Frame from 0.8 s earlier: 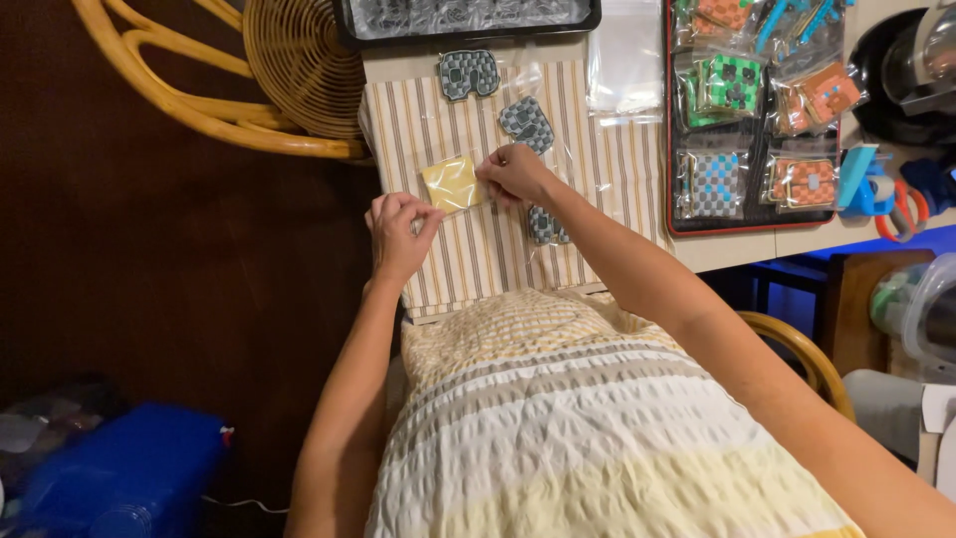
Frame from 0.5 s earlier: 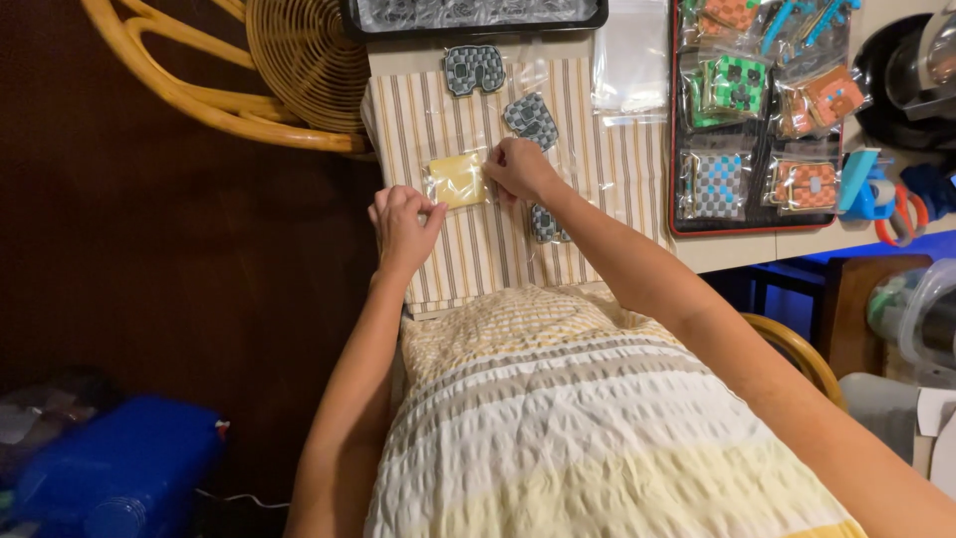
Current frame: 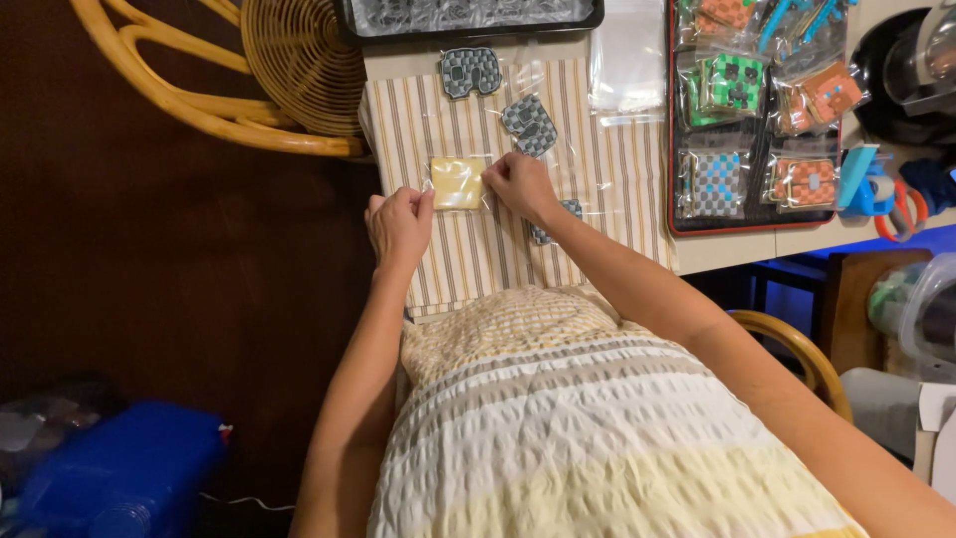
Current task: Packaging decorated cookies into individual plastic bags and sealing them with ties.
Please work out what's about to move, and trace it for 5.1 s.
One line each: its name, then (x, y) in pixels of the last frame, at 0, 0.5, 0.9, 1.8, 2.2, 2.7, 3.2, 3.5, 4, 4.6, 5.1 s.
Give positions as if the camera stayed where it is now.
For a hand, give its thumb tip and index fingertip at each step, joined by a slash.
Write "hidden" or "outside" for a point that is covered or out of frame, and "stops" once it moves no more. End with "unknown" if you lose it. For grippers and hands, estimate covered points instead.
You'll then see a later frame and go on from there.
square orange-iced cookie with plain yellow back in a clear bag: (457, 182) (460, 183) (475, 160) (563, 147) (548, 132) (503, 126) (459, 166) (420, 179) (431, 183) (438, 177) (440, 176)
left hand: (433, 193)/(422, 206) (437, 181)/(431, 196) (501, 183)/(495, 181) (532, 151)/(547, 140) (525, 138)/(532, 119) (457, 144)/(494, 119) (417, 148)/(453, 142) (407, 177)/(396, 158) (424, 240)/(432, 225) (431, 215)/(420, 220) (425, 207)/(419, 220)
right hand: (485, 173)/(496, 175) (487, 175)/(497, 178) (501, 173)/(487, 165) (634, 141)/(613, 131) (554, 171)/(554, 159) (593, 125)/(584, 128) (509, 173)/(501, 132) (467, 195)/(454, 190) (475, 204)/(466, 194) (476, 191)/(481, 183) (468, 174)/(481, 173)

